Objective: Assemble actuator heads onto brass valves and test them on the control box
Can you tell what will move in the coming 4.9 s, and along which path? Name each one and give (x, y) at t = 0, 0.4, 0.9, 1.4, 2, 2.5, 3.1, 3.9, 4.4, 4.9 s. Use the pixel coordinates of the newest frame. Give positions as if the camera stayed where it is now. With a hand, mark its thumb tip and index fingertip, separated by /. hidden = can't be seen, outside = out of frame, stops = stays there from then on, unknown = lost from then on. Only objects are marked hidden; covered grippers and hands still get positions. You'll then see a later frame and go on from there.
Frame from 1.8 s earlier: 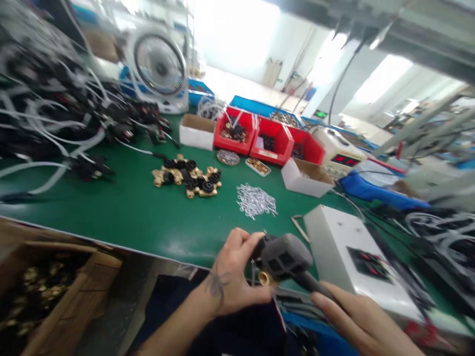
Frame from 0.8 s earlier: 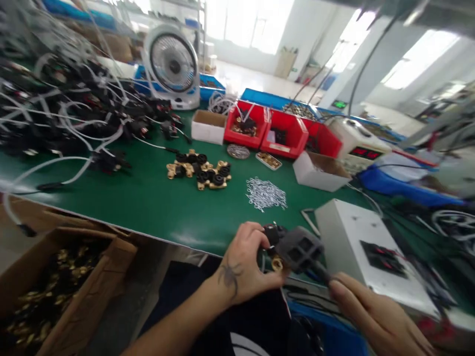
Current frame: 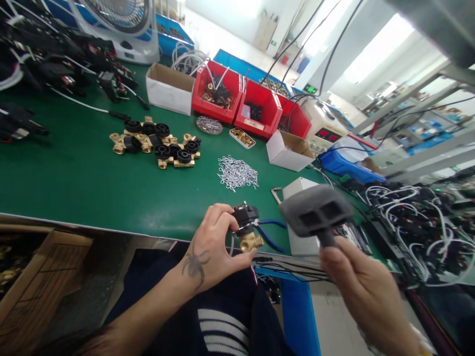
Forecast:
dark grey mallet: (322, 225) (321, 226) (302, 157) (267, 161) stops
blue-handled pliers: (269, 230) (269, 230) (269, 230) (269, 230) (269, 230) (274, 233) (284, 234) (357, 232) (270, 242) (342, 232)
right hand: (316, 244)/(323, 269) (307, 247)/(317, 270) (305, 181)/(305, 181) (262, 192)/(257, 171) (259, 242)/(262, 202) (279, 245)/(274, 232) (289, 238)/(281, 230) (302, 231)/(298, 226) (286, 246)/(275, 240) (298, 234)/(291, 227)

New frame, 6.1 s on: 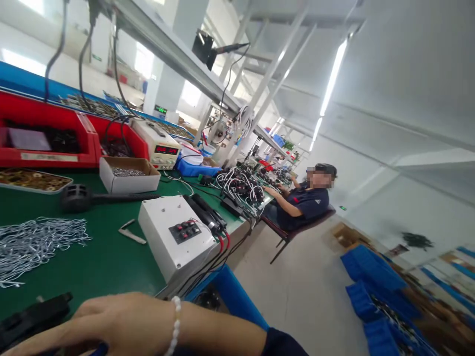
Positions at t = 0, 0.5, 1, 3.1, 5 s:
black actuator head on brass valve: hidden hidden (28, 347) (22, 349) (51, 338)
blue-handled pliers: hidden hidden (152, 270) (116, 293) hidden

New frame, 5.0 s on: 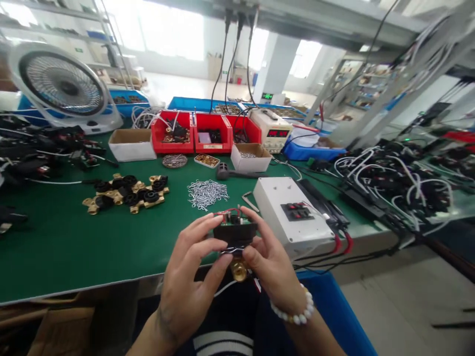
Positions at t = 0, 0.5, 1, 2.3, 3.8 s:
black actuator head on brass valve: (235, 242) (233, 232) hidden (239, 259) (238, 254)
right hand: (243, 246)/(240, 209) (227, 267)/(235, 223) (276, 185)/(274, 180) (271, 181)/(272, 185) (269, 174)/(276, 187)

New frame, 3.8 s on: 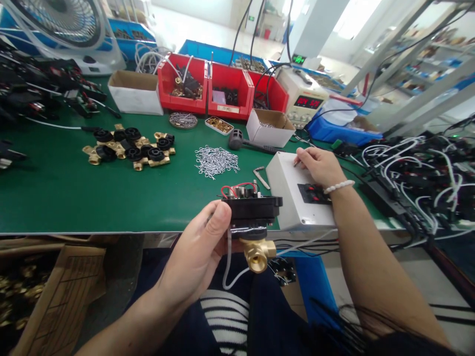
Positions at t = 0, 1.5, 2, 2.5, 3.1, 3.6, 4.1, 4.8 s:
black actuator head on brass valve: (252, 225) (242, 218) (235, 213) (217, 222) (235, 220) (238, 220) (237, 219) (208, 234)
left hand: (231, 199)/(250, 201) (219, 192)/(248, 199) (204, 183)/(239, 194) (205, 205)/(217, 200) (212, 199)/(241, 201) (215, 198)/(248, 203) (214, 197)/(246, 202) (219, 200)/(243, 220)

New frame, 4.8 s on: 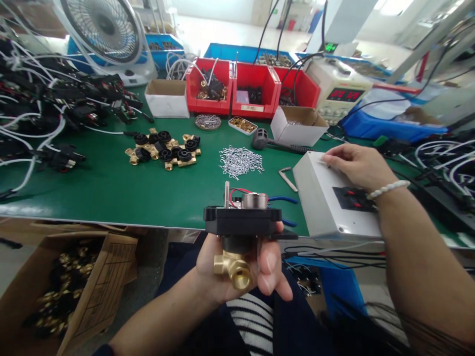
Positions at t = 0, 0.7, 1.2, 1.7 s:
black actuator head on brass valve: (241, 237) (247, 239) (248, 238) (255, 239)
left hand: (252, 204)/(280, 226) (257, 212)/(291, 231) (251, 213)/(292, 228) (264, 222)/(294, 239)

